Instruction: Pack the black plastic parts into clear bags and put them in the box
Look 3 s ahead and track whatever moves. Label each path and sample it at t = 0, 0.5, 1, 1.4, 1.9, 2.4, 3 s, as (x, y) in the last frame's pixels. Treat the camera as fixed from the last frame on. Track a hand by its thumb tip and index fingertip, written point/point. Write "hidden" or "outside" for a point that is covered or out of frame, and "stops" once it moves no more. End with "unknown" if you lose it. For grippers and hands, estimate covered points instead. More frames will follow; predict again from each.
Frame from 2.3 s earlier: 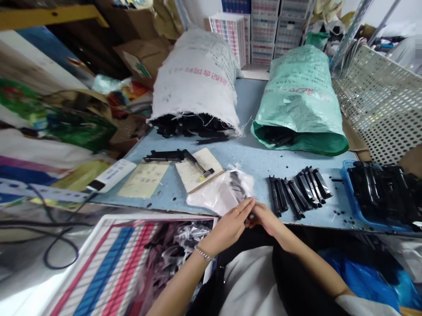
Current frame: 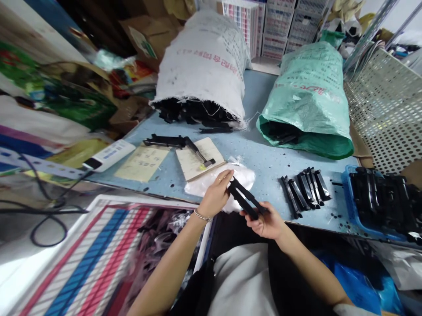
pair of black plastic parts: (247, 199) (208, 215) hidden hidden hidden hidden hidden
pair of black plastic parts: (293, 196) (293, 196) (287, 194) (270, 184) (262, 180) (270, 184) (269, 185)
clear plastic bag: (237, 183) (204, 213) hidden hidden hidden hidden hidden
left hand: (227, 190)/(237, 172) (209, 242)/(220, 228) unknown
right hand: (259, 201)/(248, 209) (268, 211)/(269, 193) (288, 207)/(290, 197) (272, 197)/(267, 193) (263, 191)/(262, 191) (274, 192)/(266, 190) (274, 193)/(266, 194)

